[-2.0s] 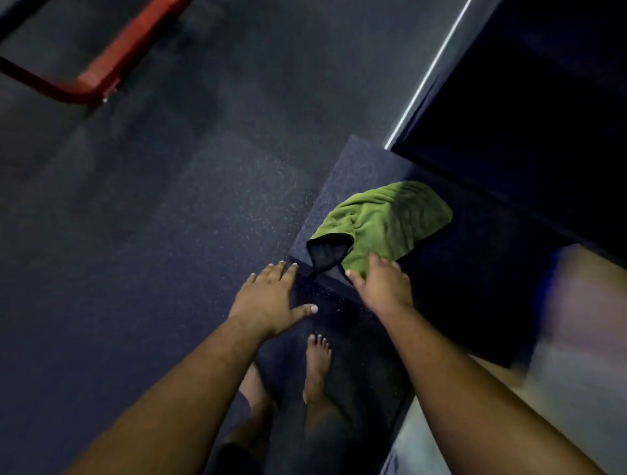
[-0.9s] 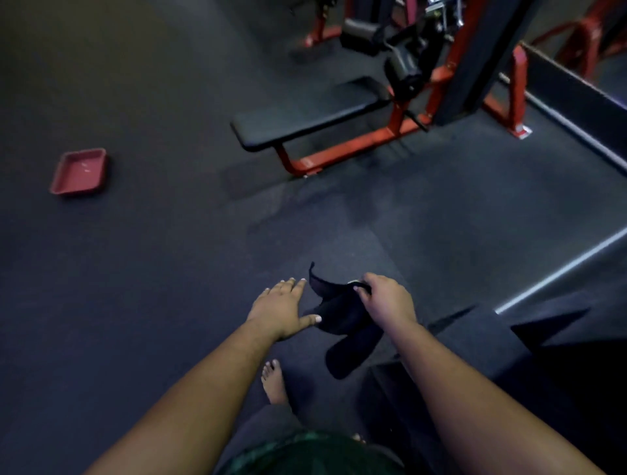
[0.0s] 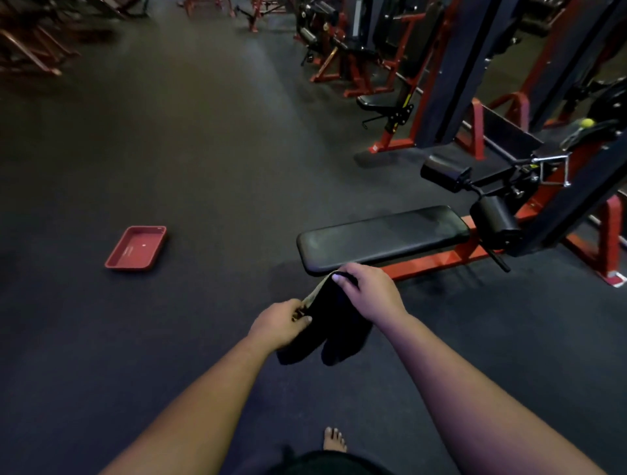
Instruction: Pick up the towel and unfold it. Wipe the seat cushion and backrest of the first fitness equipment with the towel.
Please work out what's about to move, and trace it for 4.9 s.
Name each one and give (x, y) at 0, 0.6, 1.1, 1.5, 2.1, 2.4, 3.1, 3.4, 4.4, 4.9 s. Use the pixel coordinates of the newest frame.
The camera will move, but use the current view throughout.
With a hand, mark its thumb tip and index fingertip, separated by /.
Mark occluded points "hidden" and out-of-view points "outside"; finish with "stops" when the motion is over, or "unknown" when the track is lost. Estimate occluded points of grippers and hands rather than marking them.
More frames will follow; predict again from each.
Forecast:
green and black towel: (328, 323) (293, 243) (297, 216) (305, 217) (299, 212) (309, 201) (304, 199) (301, 209) (341, 217) (337, 230)
left hand: (308, 319)/(302, 316) (265, 207)/(263, 215) (294, 201)/(299, 195) (307, 201)/(310, 185) (291, 189)/(300, 177) (284, 181)/(292, 181) (294, 184)/(301, 191) (287, 193)/(279, 189) (308, 223)/(305, 222) (312, 242)/(306, 234)
right hand: (336, 277)/(342, 278) (352, 241)/(353, 242) (318, 210)/(310, 200) (317, 194)/(319, 193) (336, 213)/(341, 207) (336, 191)/(342, 189) (324, 182)/(321, 185) (324, 206)/(334, 205) (340, 215)/(342, 210) (326, 246)/(329, 244)

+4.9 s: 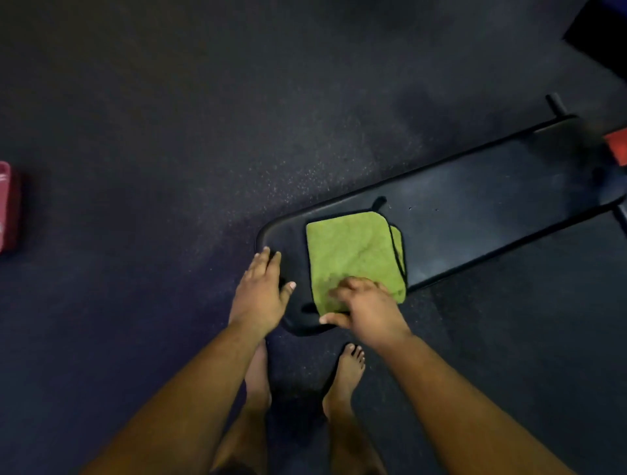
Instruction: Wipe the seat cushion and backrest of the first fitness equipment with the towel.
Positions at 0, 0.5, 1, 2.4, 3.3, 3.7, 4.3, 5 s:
green and black towel: (355, 261) (336, 266) (334, 276) (369, 223) (476, 232) (459, 182) (538, 191) (568, 190)
left hand: (292, 278)/(275, 248) (275, 283)/(262, 254) (276, 282)/(264, 251) (315, 259)/(302, 223) (368, 255)/(355, 220) (381, 242)/(367, 208) (429, 213)/(417, 182) (494, 189)/(485, 157)
right hand: (327, 305)/(334, 281) (299, 280)/(303, 247) (305, 305)/(301, 272) (345, 235)/(347, 205) (451, 242)/(471, 220) (435, 186)/(442, 159) (512, 203)/(527, 181) (533, 206)/(548, 187)

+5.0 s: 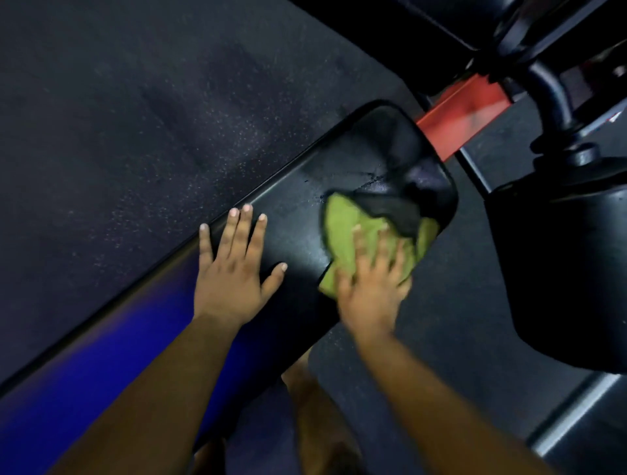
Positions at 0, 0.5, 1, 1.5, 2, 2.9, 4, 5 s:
green and black towel: (374, 240) (368, 175) (414, 145) (407, 173) (330, 309) outside outside outside
left hand: (277, 263)/(253, 216) (280, 262)/(255, 214) (280, 264)/(256, 215) (281, 263)/(258, 214) (283, 266)/(259, 216) (501, 245)/(546, 157) (558, 285)/(602, 164) (612, 275)/outside
right hand: (334, 275)/(352, 236) (337, 178)/(350, 140) (397, 147)/(420, 123) (392, 170)/(410, 142) (324, 326)/(339, 289) outside outside outside

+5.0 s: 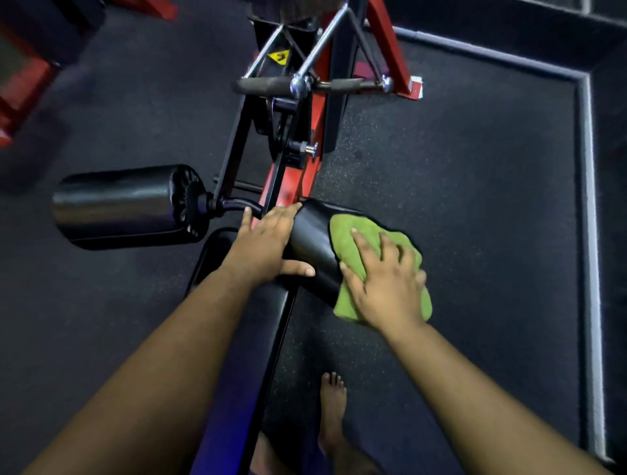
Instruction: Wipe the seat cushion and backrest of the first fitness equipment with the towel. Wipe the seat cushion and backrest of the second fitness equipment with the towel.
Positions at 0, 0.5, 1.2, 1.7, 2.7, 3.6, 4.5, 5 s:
green and black towel: (379, 266) (371, 262) (189, 195) (114, 184) (108, 183) (154, 184) outside hidden
left hand: (317, 271)/(296, 201) (305, 279)/(279, 213) (143, 267)/(86, 242) (124, 243)/(62, 232) (115, 235)/(63, 236) (109, 251)/(64, 234) unknown
right hand: (346, 260)/(360, 230) (351, 248)/(351, 220) (149, 199)/(149, 163) (79, 207)/(60, 178) (65, 191)/(54, 170) (163, 212)/(128, 201) outside unknown

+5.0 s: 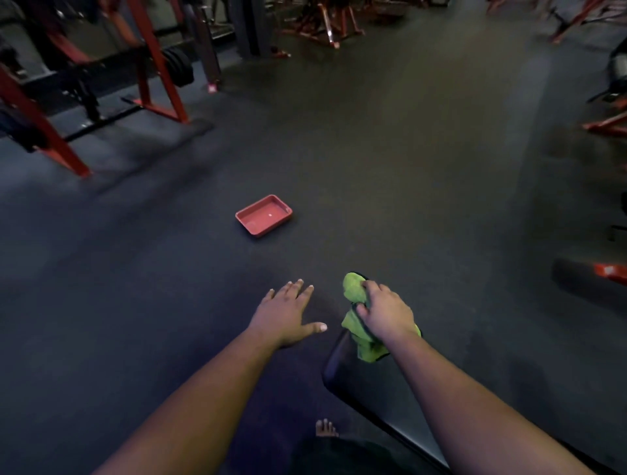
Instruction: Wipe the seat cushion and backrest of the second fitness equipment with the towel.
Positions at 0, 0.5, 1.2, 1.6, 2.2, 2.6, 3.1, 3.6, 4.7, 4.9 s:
green and black towel: (369, 319) (348, 237) (400, 189) (458, 159) (514, 134) (573, 138) outside outside outside outside
left hand: (324, 320)/(309, 278) (307, 227)/(302, 200) (373, 161)/(383, 142) (432, 136)/(444, 121) (497, 112)/(515, 103) (559, 112)/(577, 106) (622, 124)/outside outside outside outside
right hand: (356, 301)/(364, 285) (340, 225)/(349, 215) (402, 174)/(417, 173) (460, 146)/(473, 147) (524, 123)/(537, 127) (583, 129)/(595, 134) outside outside outside outside

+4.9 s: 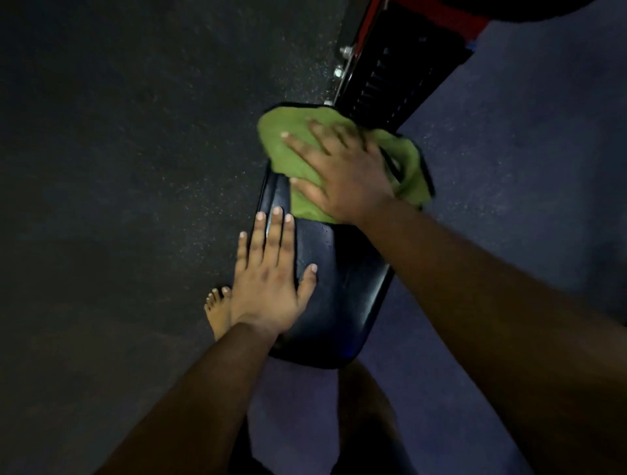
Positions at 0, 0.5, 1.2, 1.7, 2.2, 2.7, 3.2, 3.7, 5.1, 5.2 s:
green and black towel: (338, 165) (372, 199) (326, 177) (325, 219) (358, 289) (354, 314) (313, 191) (354, 297) hidden hidden
left hand: (306, 264)/(280, 218) (309, 264)/(282, 218) (263, 338)/(240, 301) (258, 344)/(237, 303) (267, 313)/(247, 272) (292, 292)/(269, 251) stops
right hand: (297, 181)/(294, 137) (334, 209)/(332, 166) (292, 166)/(306, 122) (291, 217)/(295, 172) (343, 294)/(352, 248) (337, 304)/(362, 265) (276, 204)/(272, 160) (339, 285)/(358, 247) unknown

